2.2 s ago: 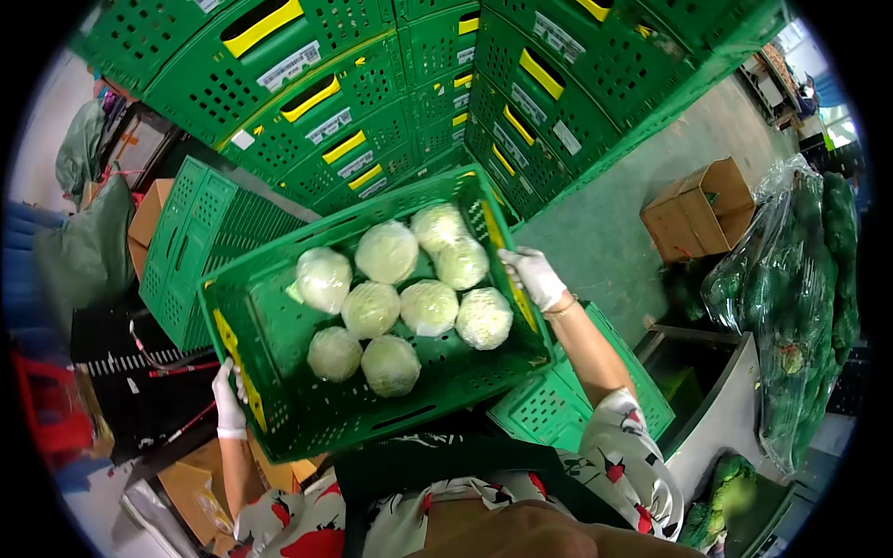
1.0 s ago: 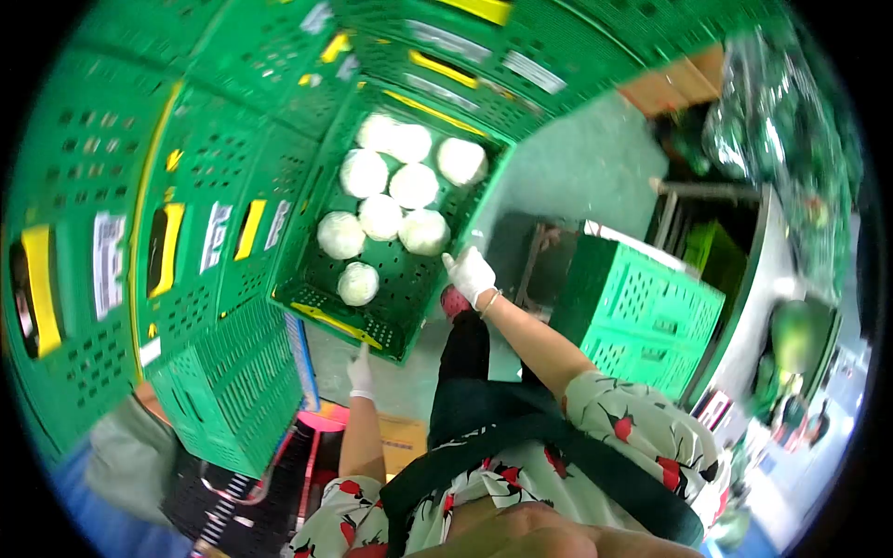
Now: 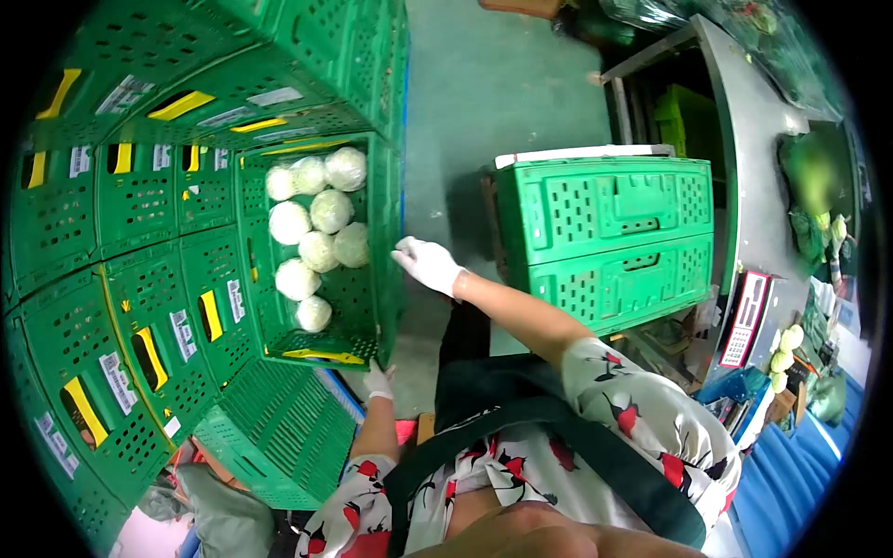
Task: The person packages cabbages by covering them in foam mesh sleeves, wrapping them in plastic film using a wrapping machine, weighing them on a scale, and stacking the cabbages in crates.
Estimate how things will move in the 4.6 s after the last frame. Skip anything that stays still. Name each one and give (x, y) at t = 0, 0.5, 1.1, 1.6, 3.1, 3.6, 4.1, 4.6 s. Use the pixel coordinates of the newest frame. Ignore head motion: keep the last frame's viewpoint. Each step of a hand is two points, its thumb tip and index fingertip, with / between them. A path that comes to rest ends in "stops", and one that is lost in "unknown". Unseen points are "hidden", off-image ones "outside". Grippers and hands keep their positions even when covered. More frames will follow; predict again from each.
green crate of wrapped cabbages: (318, 248) (341, 265) stops
green folding crate: (611, 240) (627, 246) (670, 235) (637, 238) (678, 246) stops
left hand: (374, 358)/(376, 362) (478, 352)/(478, 342) (663, 262)/(642, 269) (618, 327)/(616, 310) (701, 436)/(716, 434) (752, 423)/(762, 418) (766, 364)/(786, 343) (763, 355)/(780, 337)
right hand: (402, 254)/(407, 248) (631, 237)/(641, 232) (687, 156)/(694, 138) (664, 277)/(665, 268) (670, 454)/(669, 450) (712, 481)/(712, 476) (745, 452)/(745, 448) (771, 402)/(776, 413)

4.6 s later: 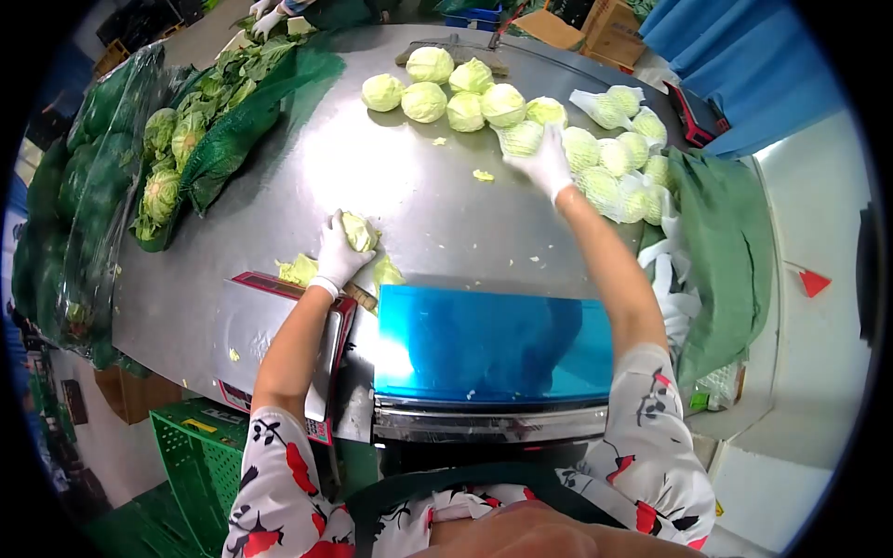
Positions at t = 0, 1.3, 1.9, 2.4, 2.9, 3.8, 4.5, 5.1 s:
pale green cabbage: (356, 232) (202, 441) (202, 478) (441, 381) (491, 384) (485, 396) stops
pale green cabbage: (504, 105) (274, 343) (285, 328) (518, 371) (544, 383) stops
white foam mesh sleeve: hidden hidden hidden hidden hidden (609, 516) (556, 538) (515, 381)
left hand: (372, 253)/(337, 210) (193, 460)/(184, 429) (194, 499)/(186, 463) (459, 401)/(404, 352) (494, 405)/(464, 347) (585, 475)/(588, 422) (512, 536)/(525, 530) (455, 363)/(439, 360)
right hand: (507, 160)/(548, 120) (283, 373)/(262, 306) (290, 364)/(285, 301) (501, 408)/(540, 348) (644, 340)/(646, 326) (582, 459)/(581, 445) (617, 513)/(589, 516) (581, 361)/(573, 361)

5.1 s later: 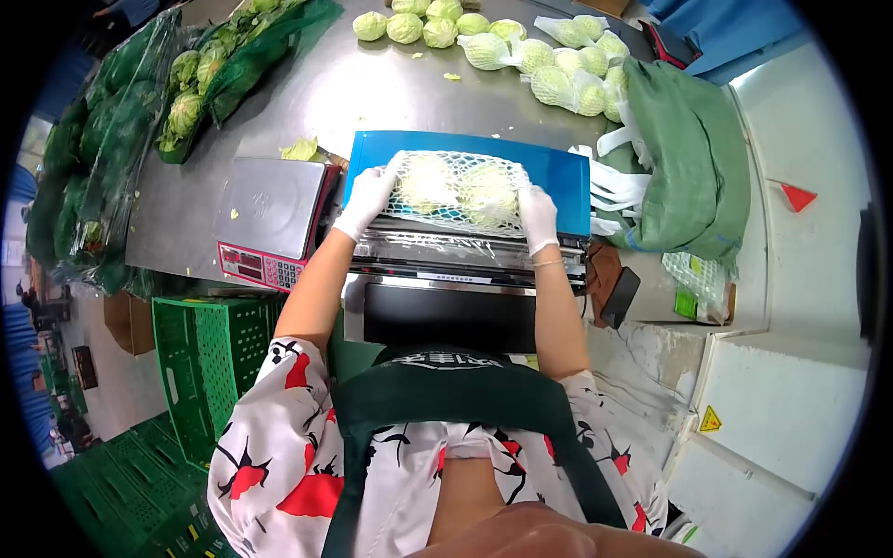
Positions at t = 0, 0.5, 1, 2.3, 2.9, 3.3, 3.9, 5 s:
pale green cabbage: (427, 183) (457, 166) (466, 176) (458, 174) (440, 235) (424, 312) (422, 312) (366, 361)
pale green cabbage: (488, 194) (520, 189) (512, 202) (518, 187) (504, 247) (481, 317) (477, 320) (436, 346)
white foam mesh sleeve: (458, 188) (489, 170) (488, 184) (486, 176) (471, 241) (453, 315) (450, 316) (401, 355)
clear plastic film sheet: hidden hidden hidden (481, 205) (471, 244) (454, 315) (450, 319) (404, 355)
left hand: (400, 158)/(395, 174) (444, 146)/(460, 147) (462, 173)/(450, 151) (444, 204)/(436, 123) (427, 225)/(435, 224) (412, 289)/(432, 301) (385, 321)/(390, 308) (364, 302)/(388, 323)
right hand: (519, 177)/(520, 192) (527, 147)/(515, 150) (530, 168)/(531, 162) (536, 219)/(559, 152) (512, 256)/(509, 249) (495, 301)/(479, 316) (509, 350)/(512, 343) (448, 322)/(429, 300)

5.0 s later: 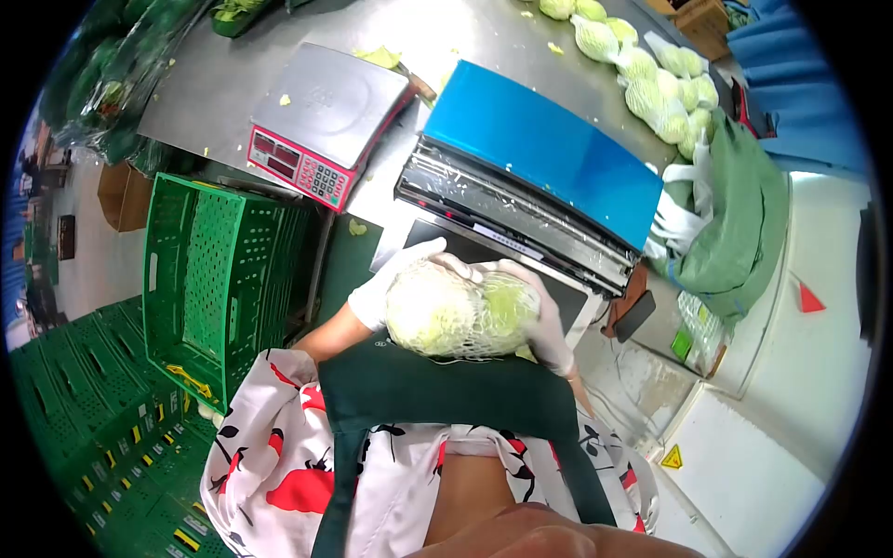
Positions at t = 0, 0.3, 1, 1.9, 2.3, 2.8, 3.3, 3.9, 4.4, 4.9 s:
pale green cabbage: (430, 310) (367, 164) (226, 216) hidden hidden hidden hidden hidden (230, 217) (230, 217)
pale green cabbage: (502, 312) (431, 233) hidden hidden hidden hidden hidden hidden hidden hidden
white foam mesh sleeve: (466, 312) (396, 193) (230, 221) hidden hidden hidden hidden hidden hidden hidden
pale green cabbage: (557, 6) (557, 6) (557, 6) outside outside (331, 50) (319, 75) (407, 63) (588, 157) (579, 153)
clear plastic film sheet: (466, 312) (401, 191) (229, 221) hidden hidden hidden hidden hidden hidden hidden
left hand: (437, 241)/(461, 274) (298, 248)/(340, 176) (226, 220)/(237, 221) outside outside (339, 81)/(317, 52) (250, 91)/(211, 85) (415, 74)/(395, 47) (572, 183)/(596, 123) (603, 175)/(612, 170)
right hand: (527, 293)/(506, 262) (454, 214)/(429, 185) (521, 100)/(532, 96) (543, 84)/(542, 85) (544, 82)/(543, 88) (543, 87)/(545, 98) (588, 88)/(591, 84) (678, 201)/(679, 193) (697, 167)/(702, 157) (640, 168)/(641, 162)

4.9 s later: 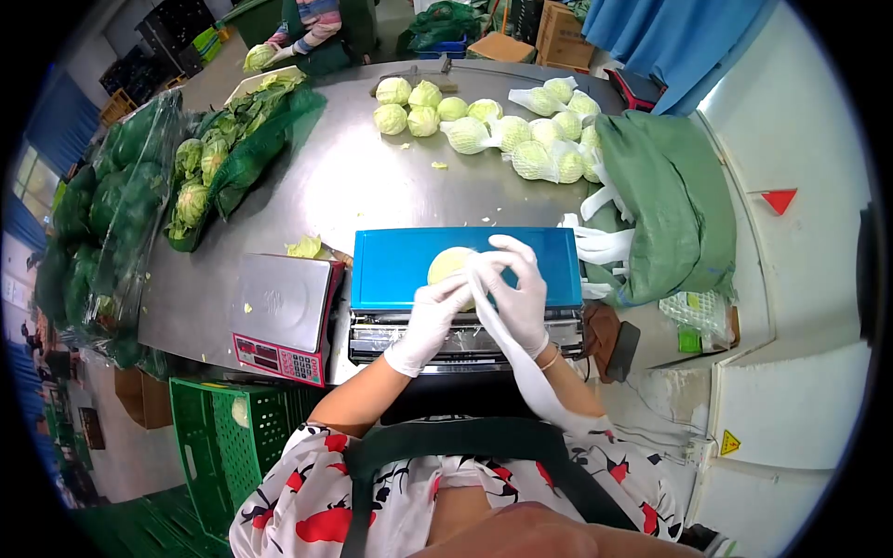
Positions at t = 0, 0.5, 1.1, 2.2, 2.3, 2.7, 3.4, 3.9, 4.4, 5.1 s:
pale green cabbage: (453, 271) (453, 271) (453, 271) (476, 249) (478, 260) (475, 280) (447, 284) (457, 271) (469, 411) (444, 416)
white foam mesh sleeve: (519, 352) (523, 311) (447, 326) (471, 234) (473, 245) (475, 267) (444, 273) (454, 264) (468, 411) (443, 416)
clear plastic film sheet: hidden hidden hidden hidden hidden hidden (459, 364) (458, 293) (458, 399) (450, 417)
left hand: (469, 287)/(478, 275) (423, 305)/(440, 298) (408, 307)/(423, 305) (450, 227)/(467, 213) (454, 240)/(457, 216) (445, 284)/(444, 260) (411, 390)/(423, 386) (449, 302)/(442, 241) (449, 402)/(455, 391) (395, 419)/(400, 411)
right hand: (492, 264)/(491, 258) (473, 320)/(475, 301) (493, 319)/(498, 318) (488, 246)/(491, 234) (475, 273)/(500, 249) (473, 294)/(510, 267) (533, 383)/(525, 378) (468, 302)/(468, 241) (491, 387)/(478, 390) (527, 413)/(525, 423)

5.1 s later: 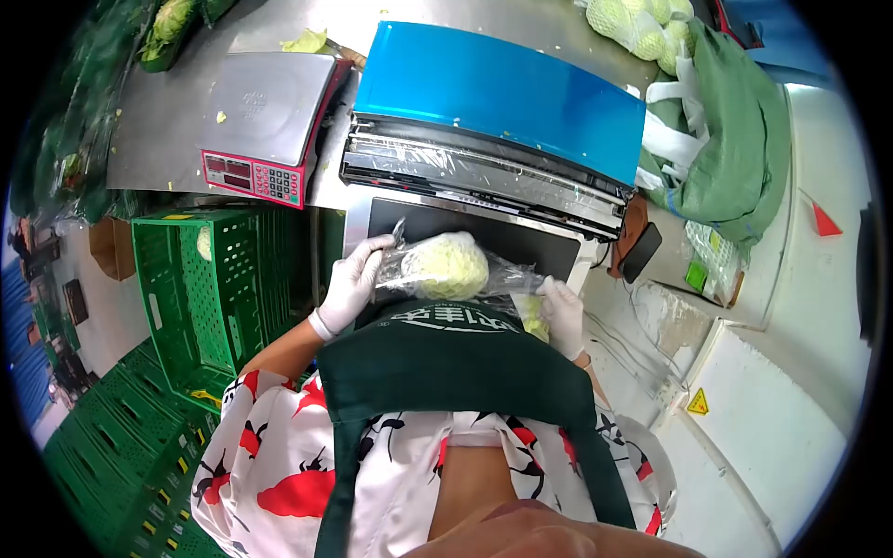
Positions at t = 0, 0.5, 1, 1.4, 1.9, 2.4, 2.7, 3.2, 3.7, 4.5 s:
pale green cabbage: (445, 266) (438, 298) (347, 277) (198, 288) hidden hidden hidden (195, 281) stops
white foam mesh sleeve: (445, 266) (438, 298) (347, 278) (198, 288) hidden hidden hidden (195, 281) stops
large pale green cabbage: hidden hidden outside outside outside outside (472, 8) (516, 89) (501, 81) (501, 81)
white foam mesh sleeve: hidden hidden hidden hidden hidden hidden hidden (683, 44) (559, 214) (499, 204)
clear plastic film sheet: (453, 269) (436, 297) (337, 281) (195, 288) hidden hidden hidden hidden hidden hidden
left hand: (387, 261)/(395, 252) (419, 251)/(427, 225) (318, 257)/(345, 241) (172, 273)/(178, 270) outside/(332, 1) outside (440, 3)/outside (531, 89)/(538, 50) (527, 132)/(532, 80) (419, 163)/(460, 176)
right hand: (541, 287)/(534, 298) (425, 282)/(406, 271) (467, 205)/(462, 199) (491, 108)/(488, 104) (489, 37)/(497, 34) (512, 25)/(510, 23) (640, 65)/(639, 59) (713, 34)/(715, 30) (519, 94)/(537, 89) (590, 201)/(571, 201)

